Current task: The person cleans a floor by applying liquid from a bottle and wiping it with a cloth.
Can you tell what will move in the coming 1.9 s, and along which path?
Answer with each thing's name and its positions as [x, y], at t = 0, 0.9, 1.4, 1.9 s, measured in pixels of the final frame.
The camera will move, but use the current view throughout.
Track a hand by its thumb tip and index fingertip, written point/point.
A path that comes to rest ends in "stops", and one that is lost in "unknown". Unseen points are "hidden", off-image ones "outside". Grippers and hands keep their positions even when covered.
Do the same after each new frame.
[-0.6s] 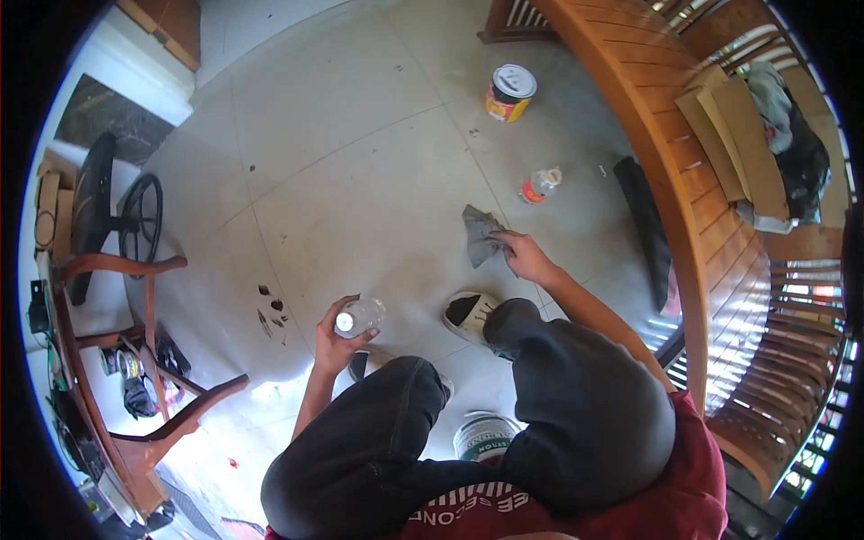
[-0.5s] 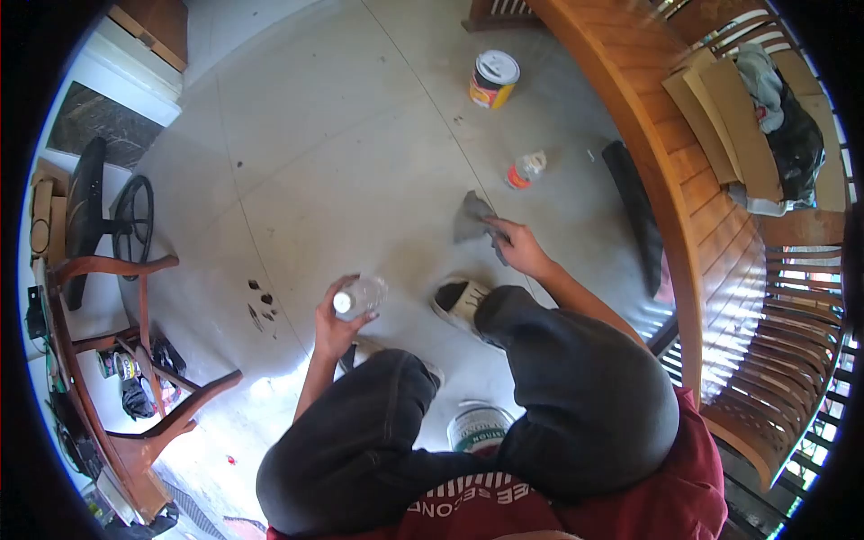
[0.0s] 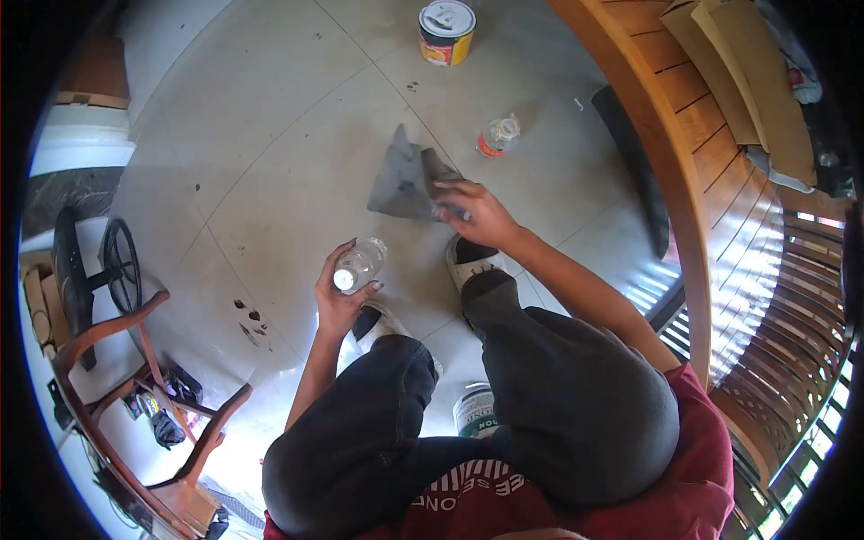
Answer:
plastic bottle with red label: [497, 136] [551, 128] [603, 142] [596, 137]
left hand: [381, 285]/[353, 245] [384, 294]/[369, 253] stops
right hand: [446, 209]/[442, 192] [530, 143]/[552, 129] [581, 154]/[603, 151] [472, 99]/[495, 59]

